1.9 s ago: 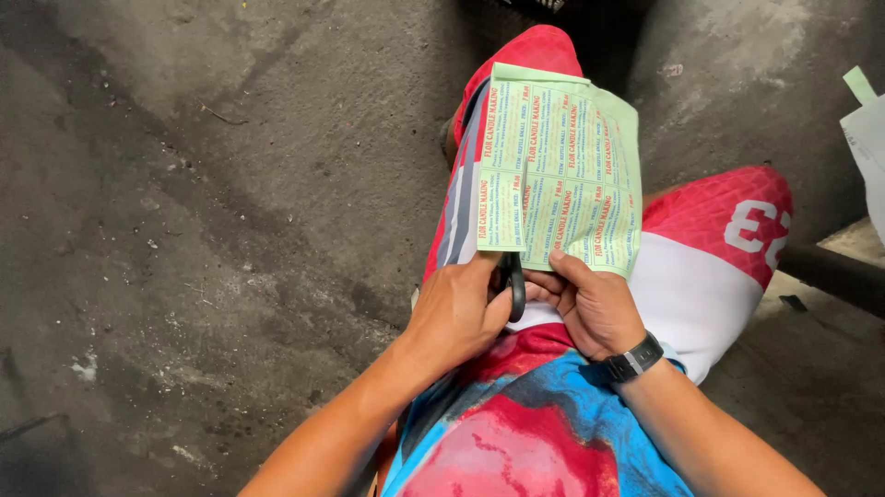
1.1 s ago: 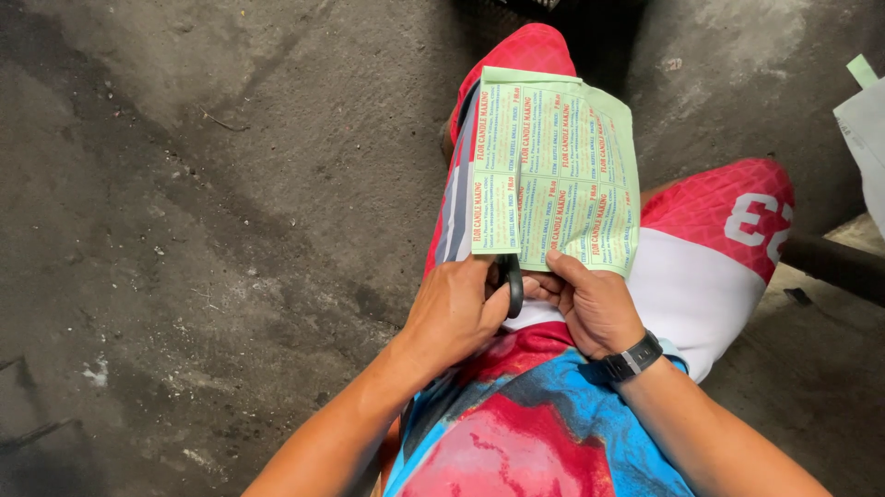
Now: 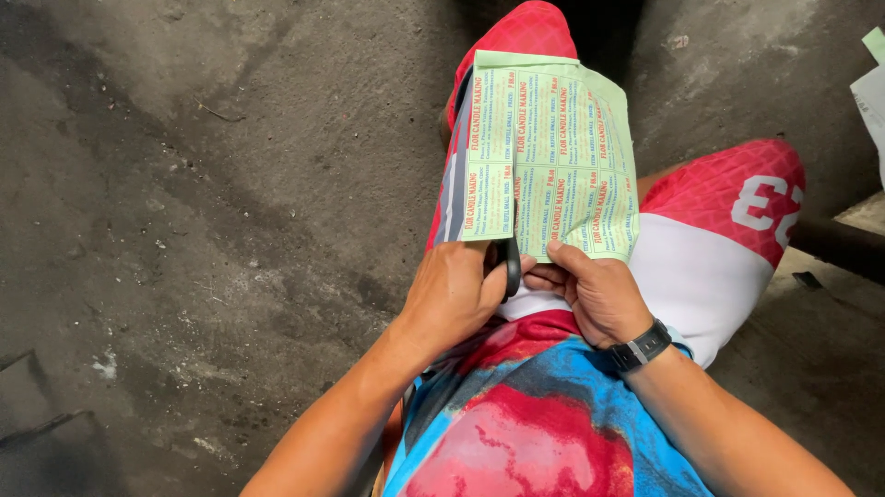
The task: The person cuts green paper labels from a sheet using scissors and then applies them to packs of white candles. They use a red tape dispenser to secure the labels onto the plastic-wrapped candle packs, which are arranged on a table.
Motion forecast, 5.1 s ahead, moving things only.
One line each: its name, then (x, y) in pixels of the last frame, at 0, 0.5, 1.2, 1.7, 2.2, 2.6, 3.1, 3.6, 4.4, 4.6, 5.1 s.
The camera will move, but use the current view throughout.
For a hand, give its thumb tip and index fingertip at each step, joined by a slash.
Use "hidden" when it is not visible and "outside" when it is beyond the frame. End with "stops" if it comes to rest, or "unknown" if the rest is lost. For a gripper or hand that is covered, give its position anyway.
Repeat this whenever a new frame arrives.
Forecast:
green label sheet: (556, 156) (556, 153) (557, 154) (565, 158) (567, 158) (568, 159) (564, 161) (572, 159) (570, 166) (575, 168) (644, 134)
black-handled scissors: (510, 251) (514, 243) (517, 224) (516, 210) (517, 200) (514, 184) (517, 176) (519, 161) (516, 151) (518, 151) (570, 257)
left hand: (527, 253)/(500, 263) (528, 246)/(503, 264) (531, 227)/(503, 248) (537, 220)/(506, 248) (528, 212)/(511, 247) (531, 196)/(505, 232) (529, 190)/(513, 224) (537, 186)/(515, 212) (546, 178)/(515, 203) (538, 185)/(511, 199) (549, 311)/(562, 299)
right hand: (546, 240)/(537, 258) (550, 239)/(538, 257) (550, 238)/(535, 252) (550, 238)/(536, 243) (551, 238)/(537, 238) (548, 235)/(533, 234) (548, 237)/(530, 241) (554, 236)/(536, 241) (554, 244)/(533, 240) (558, 243)/(543, 239) (579, 409)/(543, 344)

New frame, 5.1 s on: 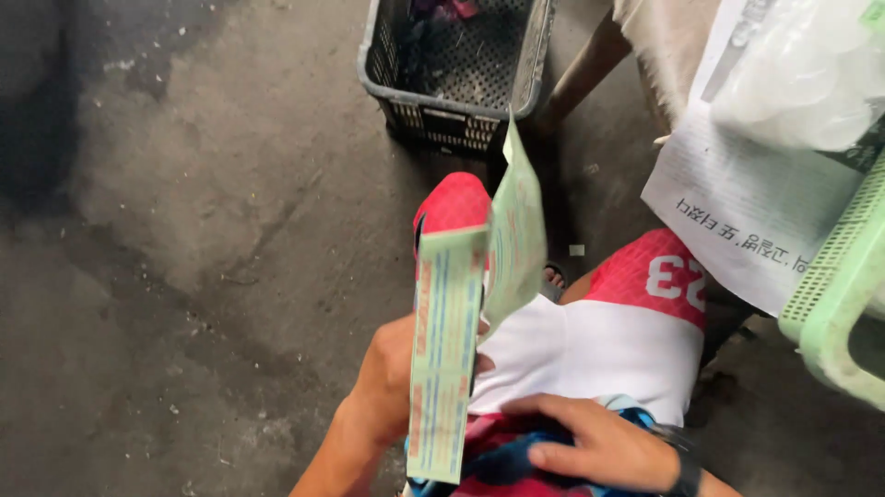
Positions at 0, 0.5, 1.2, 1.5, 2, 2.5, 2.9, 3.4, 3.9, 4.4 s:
green label sheet: (509, 242) (629, 279) outside hidden outside outside outside outside stops
black-handled scissors: (483, 324) (648, 426) outside outside outside outside outside outside outside outside
left hand: (477, 366)/(484, 355) outside outside outside outside outside outside outside outside outside
right hand: (531, 452)/(504, 410) outside/(770, 380) unknown

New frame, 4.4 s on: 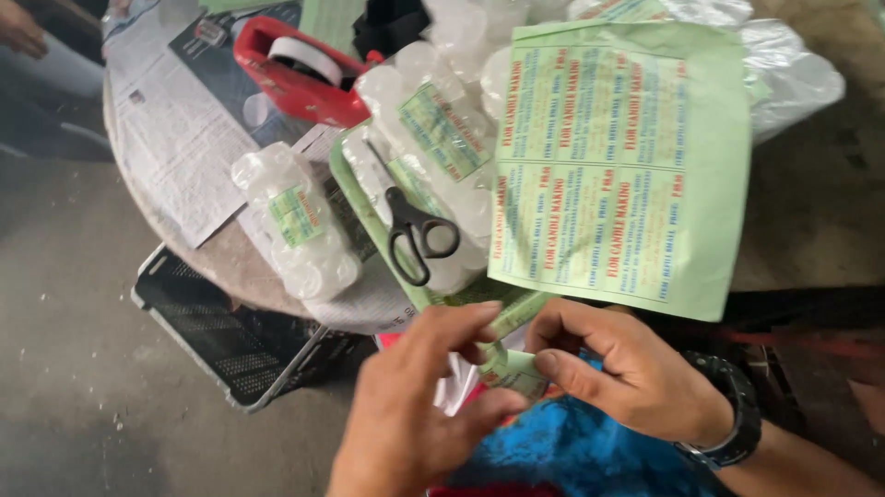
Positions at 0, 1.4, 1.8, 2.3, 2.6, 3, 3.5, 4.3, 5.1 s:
black-handled scissors: (402, 214) (402, 214) (402, 214) (398, 214) (392, 254) (391, 282) (407, 417) (448, 377) (450, 371)
green paper label: (514, 370) (498, 357) (533, 376) (629, 333) (619, 330) (609, 325) (564, 315) (544, 313) (526, 311)
left hand: (519, 390)/(491, 313) (306, 362)/(316, 366) (400, 367)/(413, 370) (436, 277)/(422, 250) (410, 300)/(416, 295) (405, 312)/(376, 286) (454, 446)/(421, 390) (454, 426)/(435, 346) (457, 414)/(434, 342)
right hand: (539, 358)/(534, 364) (550, 364)/(532, 348) (472, 388)/(451, 346) (546, 343)/(554, 288) (531, 318)/(499, 310) (524, 317)/(498, 309) (486, 312)/(469, 297) (469, 315)/(466, 277) (462, 314)/(464, 282)

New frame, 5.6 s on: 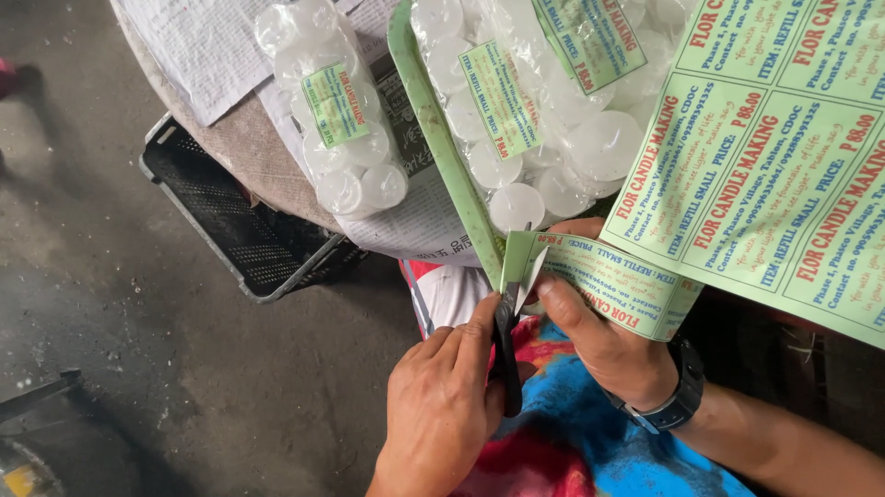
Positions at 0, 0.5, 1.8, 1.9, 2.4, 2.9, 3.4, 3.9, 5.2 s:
black-handled scissors: (506, 324) (506, 326) (418, 340) (435, 338) (333, 312) (481, 407) (504, 361) (508, 359) (512, 355)
green paper label: (629, 287) (626, 287) (592, 359) (599, 356) (629, 292) (608, 275) (628, 278) (636, 282) (643, 288)
green paper label: hidden hidden hidden hidden hidden (467, 249) (483, 248) (491, 249) (513, 242)
left hand: (491, 382)/(491, 293) (494, 378)/(494, 304) (490, 358)/(451, 303) (492, 348)/(458, 306) (406, 316)/(363, 275) (526, 461)/(493, 367) (552, 413)/(506, 312) (547, 399)/(513, 307) (533, 397)/(519, 338)
right hand: (544, 276)/(547, 236) (545, 278)/(544, 239) (497, 352)/(503, 305) (497, 361)/(499, 308) (576, 292)/(537, 263) (549, 277)/(528, 228) (560, 280)/(557, 226) (561, 281)/(557, 221) (568, 285)/(564, 217)

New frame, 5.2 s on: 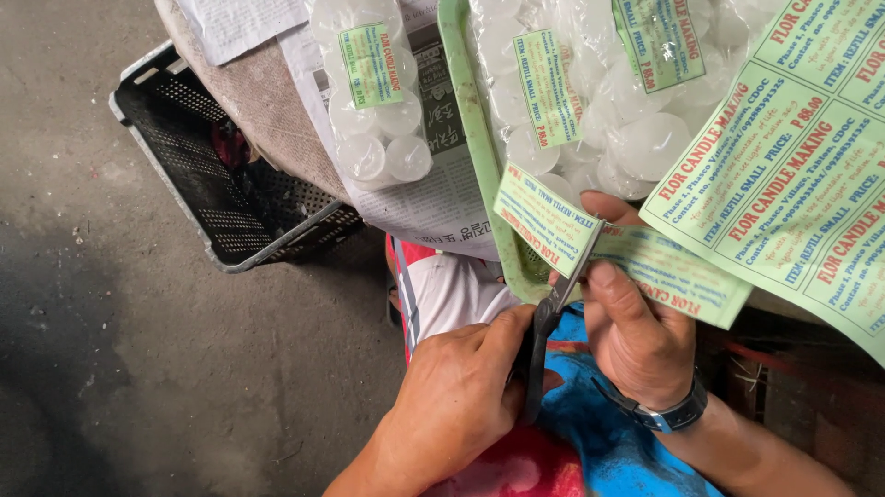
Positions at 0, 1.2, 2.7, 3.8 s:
black-handled scissors: (545, 324) (557, 345) (517, 120) (558, 105)
green paper label: (671, 276) (704, 293) (769, 399) (724, 352)
green paper label: (546, 221) (566, 275) (599, 308) (610, 384)
left hand: (541, 376)/(536, 317) (562, 419)/(556, 337) (565, 153)/(486, 172) (594, 401)/(576, 391)
right hand: (601, 266)/(597, 204) (642, 289)/(605, 229) (681, 363)/(630, 348) (646, 328)/(602, 307)

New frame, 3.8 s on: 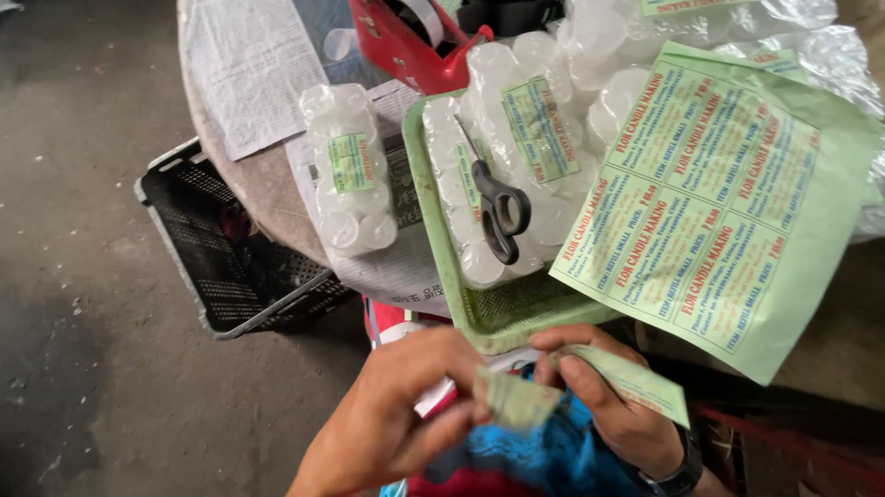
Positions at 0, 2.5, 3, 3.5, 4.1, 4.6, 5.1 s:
green paper label: (629, 382) (313, 369) (239, 223) (260, 119) (314, 177) (325, 200) (332, 195)
green paper label: (517, 399) (308, 337) (265, 250) (288, 135) stops
small wrapped pack of white candles: (348, 167) (348, 167) (348, 167) (348, 167) (348, 169) (341, 200) (341, 200)
left hand: (495, 405)/(489, 403) (303, 369)/(305, 371) (242, 234)/(240, 243) (258, 137)/(250, 135) (309, 191)/(315, 188) (316, 207)/(307, 207) (328, 203)/(305, 189)

